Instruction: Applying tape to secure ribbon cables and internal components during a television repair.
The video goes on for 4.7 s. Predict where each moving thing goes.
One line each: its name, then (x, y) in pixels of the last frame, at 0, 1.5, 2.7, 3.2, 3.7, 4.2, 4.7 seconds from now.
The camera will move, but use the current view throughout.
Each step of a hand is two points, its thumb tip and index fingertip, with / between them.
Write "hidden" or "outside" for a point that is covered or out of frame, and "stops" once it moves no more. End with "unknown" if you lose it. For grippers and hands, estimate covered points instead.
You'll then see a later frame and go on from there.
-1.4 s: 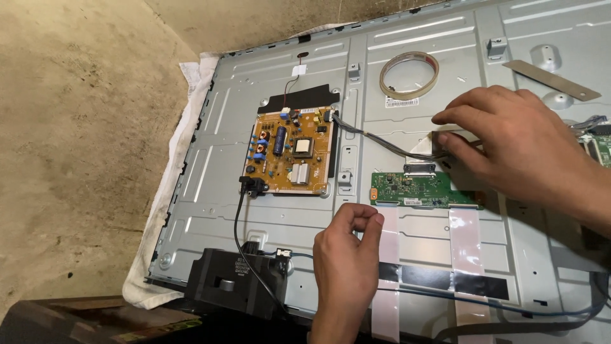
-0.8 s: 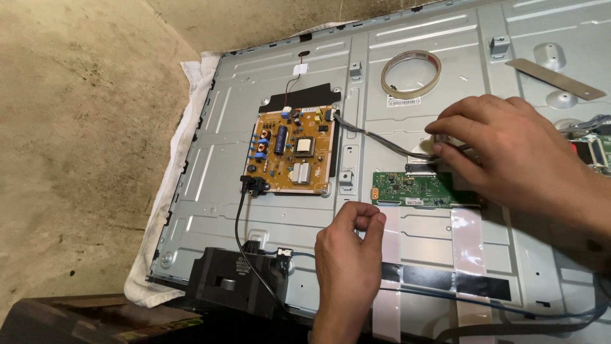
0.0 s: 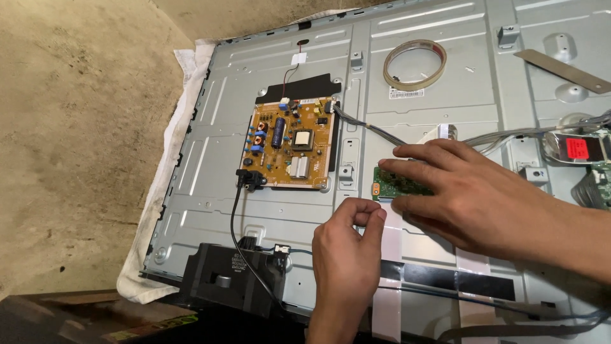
white flat ribbon cable: (392, 248) (389, 244) (381, 233) (380, 232) (390, 239) (379, 214) (376, 217)
left hand: (377, 214)/(380, 215) (375, 211)/(377, 211) (392, 230)/(375, 216) (391, 225)/(373, 209) (380, 213)/(376, 217) (368, 191)/(371, 204) (364, 184)/(371, 200)
right hand: (410, 223)/(394, 205) (411, 216)/(399, 207) (407, 211)/(396, 204) (410, 213)/(397, 206) (423, 201)/(395, 198) (411, 200)/(407, 211) (398, 201)/(398, 210)

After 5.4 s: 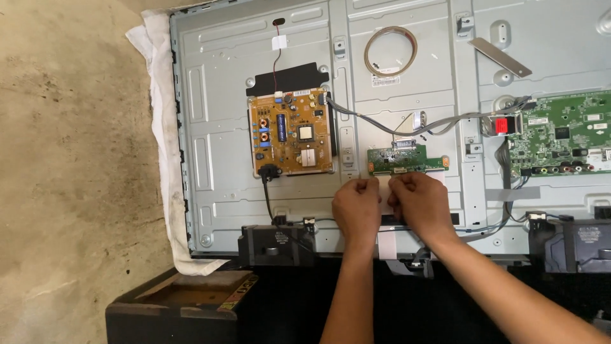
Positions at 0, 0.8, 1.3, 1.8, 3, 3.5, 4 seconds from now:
left hand: (371, 181)/(375, 187) (374, 177)/(373, 183) (379, 168)/(375, 161) (420, 167)/(420, 155) (414, 158)/(421, 155) (420, 152)/(424, 159) (426, 156)/(421, 157)
right hand: (392, 183)/(391, 186) (394, 189)/(381, 177) (453, 183)/(444, 171) (475, 109)/(474, 93) (463, 136)/(458, 120) unknown

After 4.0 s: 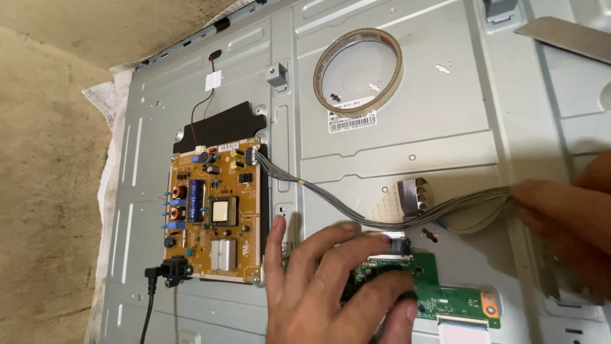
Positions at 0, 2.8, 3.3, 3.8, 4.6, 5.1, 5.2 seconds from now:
left hand: (413, 291)/(410, 285) (351, 295)/(337, 271) (352, 305)/(321, 245) (349, 309)/(318, 254) (351, 311)/(321, 255) (352, 314)/(326, 256) (369, 320)/(353, 289)

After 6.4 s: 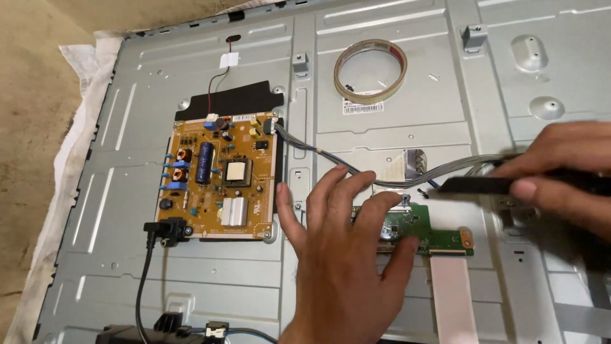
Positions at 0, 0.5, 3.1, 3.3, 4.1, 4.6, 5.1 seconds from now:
metal cutter blade: (496, 186) (479, 215) (469, 191) (478, 165) (468, 218) (467, 221) (466, 223)
left hand: (412, 236)/(396, 203) (422, 236)/(407, 194) (370, 244)/(335, 179) (369, 250)/(332, 170) (418, 233)/(397, 192) (423, 237)/(408, 189) (429, 233)/(408, 189)
right hand: (522, 183)/(499, 167) (486, 212)/(469, 204) (494, 194)/(466, 196) (511, 175)/(484, 155) (485, 209)/(469, 204) (482, 211)/(465, 210) (484, 213)/(467, 213)

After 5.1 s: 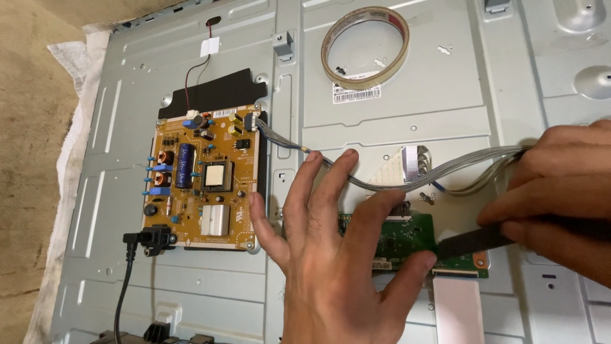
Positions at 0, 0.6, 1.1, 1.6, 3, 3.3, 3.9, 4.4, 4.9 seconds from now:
metal cutter blade: (477, 240) (486, 234) (471, 250) (455, 244) hidden (441, 230) (428, 236) (427, 237) (426, 248)
left hand: (428, 253)/(400, 199) (342, 266)/(341, 197) (349, 256)/(335, 196) (352, 265)/(321, 193) (356, 256)/(290, 179) (346, 257)/(285, 174) (346, 252)/(280, 174) (345, 253)/(284, 175) (345, 249)/(286, 173)
right hand: (504, 222)/(482, 220) (518, 228)/(490, 210) (508, 252)/(490, 227) (502, 239)/(473, 215) unknown

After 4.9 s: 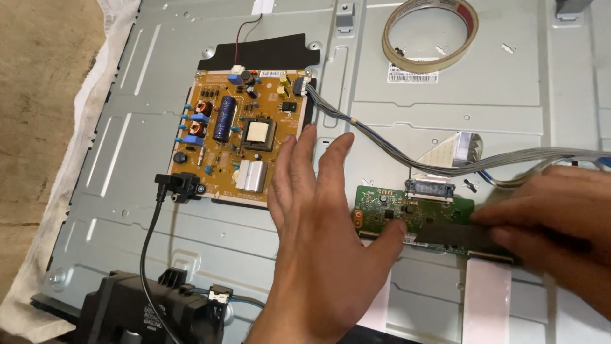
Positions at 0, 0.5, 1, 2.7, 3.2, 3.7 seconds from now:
metal cutter blade: (463, 236) (467, 243) (485, 223) hidden hidden hidden
left hand: (395, 221)/(349, 139) (396, 224)/(351, 142) (375, 204)/(348, 142) unknown
right hand: (497, 233)/(474, 214) (501, 238)/(476, 221) (533, 224)/(504, 199) unknown

